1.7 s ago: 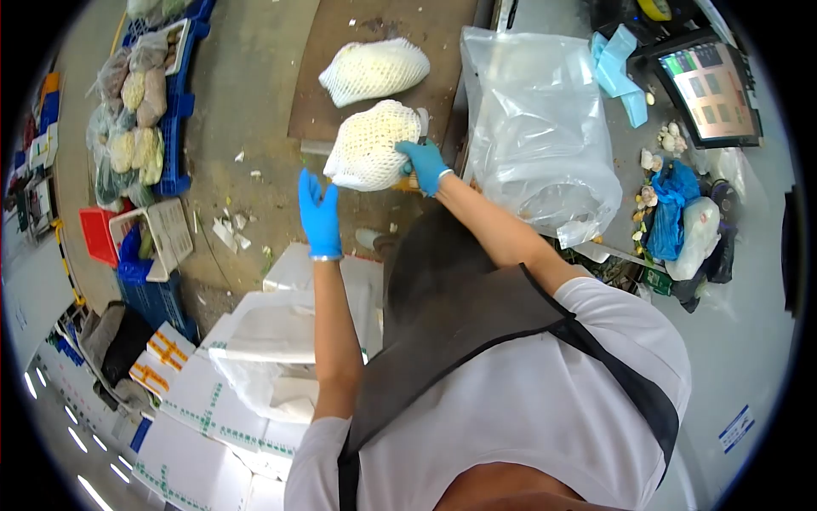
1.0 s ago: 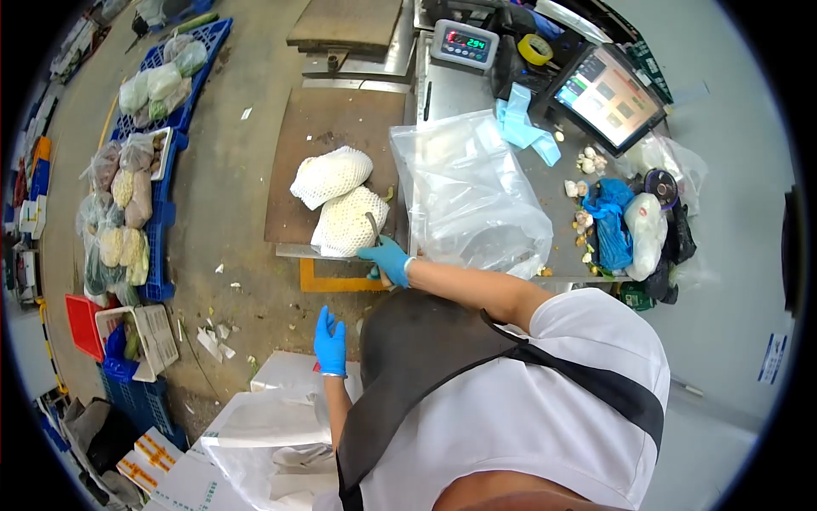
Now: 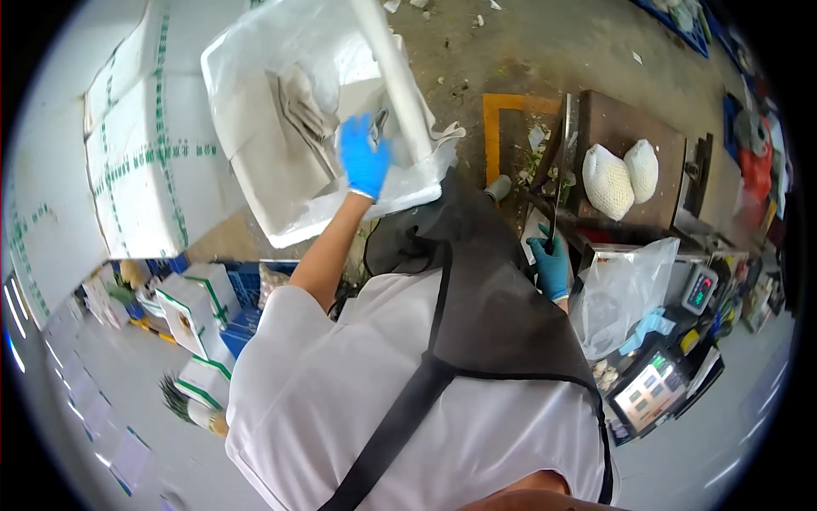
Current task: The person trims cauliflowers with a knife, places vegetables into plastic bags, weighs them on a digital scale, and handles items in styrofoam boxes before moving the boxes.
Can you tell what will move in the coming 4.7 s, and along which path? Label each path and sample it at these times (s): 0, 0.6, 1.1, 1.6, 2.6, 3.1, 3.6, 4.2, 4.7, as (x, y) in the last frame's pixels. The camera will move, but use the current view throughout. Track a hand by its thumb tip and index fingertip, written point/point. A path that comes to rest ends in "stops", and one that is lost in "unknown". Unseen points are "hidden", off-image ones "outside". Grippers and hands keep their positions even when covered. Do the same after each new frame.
small trimming knife: (551, 230) (639, 339) hidden hidden hidden hidden hidden hidden hidden
open white styrofoam box: (319, 115) (319, 110) (335, 119) (327, 118) (301, 98) (323, 81) (334, 99) (337, 100) (325, 95)
clear plastic box liner: (300, 83) (322, 86) (323, 82) (291, 76) (307, 59) (349, 74) (334, 81) (339, 96) (367, 163)
crumpled packing paper sheets: (313, 134) (320, 131) (314, 149) (364, 129) (312, 112) (364, 95) (379, 109) (389, 103) (375, 90)
left hand: (384, 141)/(365, 115) (262, 199)/(253, 211) (230, 174)/(220, 183) (387, 200)/(381, 199) (217, 131)/(217, 130) (339, 10)/(344, 15) (326, 50)/(331, 56) (336, 70)/(344, 73) (351, 169)/(345, 165)
right hand: (533, 240)/(539, 227) (654, 339)/(648, 339) (613, 365)/(611, 373) (591, 160)/(599, 139) (331, 96)/(335, 102) (358, 193)/(351, 189) (389, 3)/outside (405, 4)/outside outside

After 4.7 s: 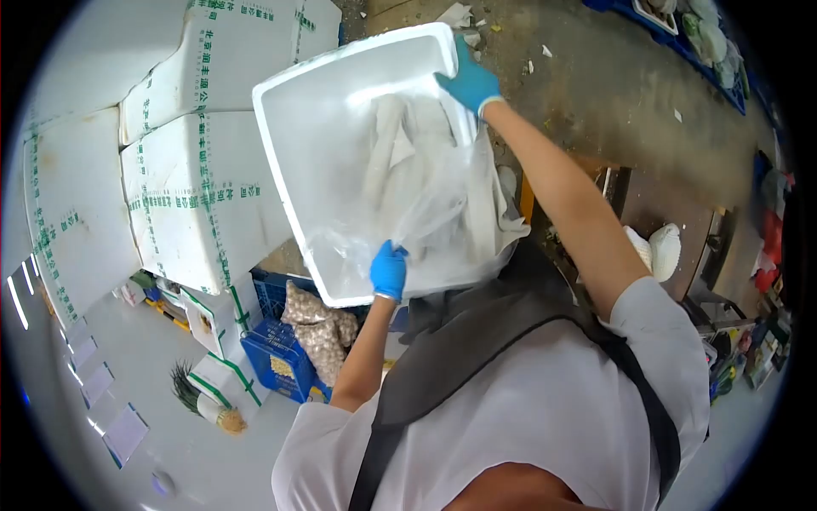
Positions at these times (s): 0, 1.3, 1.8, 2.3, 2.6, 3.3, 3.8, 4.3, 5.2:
open white styrofoam box: (377, 164) (349, 196) (349, 196) (350, 212) (352, 211) (378, 219) (481, 95) outside hidden
clear plastic box liner: (408, 224) (305, 252) (328, 241) (341, 233) (367, 213) (489, 62) hidden hidden hidden
crumpled packing paper sheets: (428, 172) (371, 201) (385, 178) (381, 176) (369, 191) hidden hidden hidden hidden
left hand: (396, 243)/(390, 236) (302, 281)/(296, 252) (314, 281)/(291, 284) (324, 225)/(324, 221) (441, 195)/(433, 181) (315, 273)/(321, 272) (403, 204)/(411, 210) (481, 13)/(507, 29) unknown
right hand: (441, 67)/(462, 30) (307, 296)/(300, 281) (422, 242)/(420, 211) (407, 308)/(400, 268) (403, 283)/(403, 274) (523, 211)/(526, 166) (617, 161)/(620, 140) unknown

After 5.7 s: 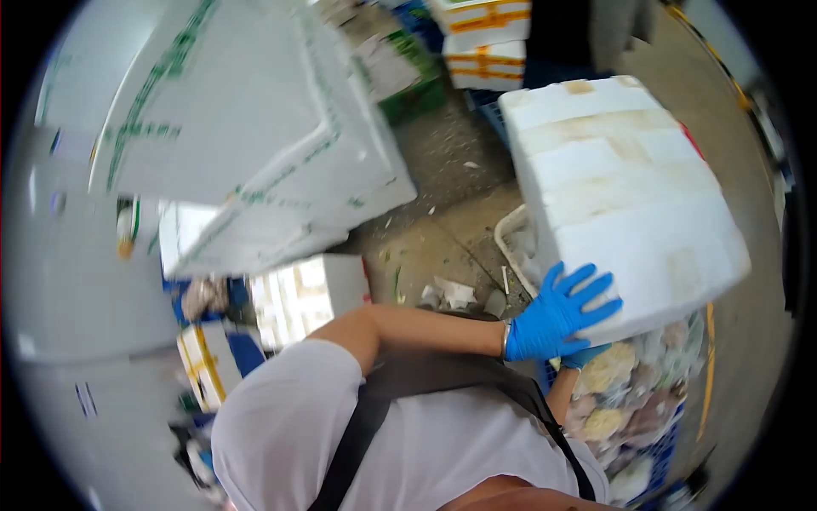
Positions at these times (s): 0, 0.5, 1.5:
open white styrofoam box: (619, 204) (537, 182) outside
left hand: (587, 343)/(617, 301) (453, 267)/(413, 220) (354, 295)/(347, 288)
right hand: (608, 331)/(600, 312) (640, 288)/(631, 269) unknown

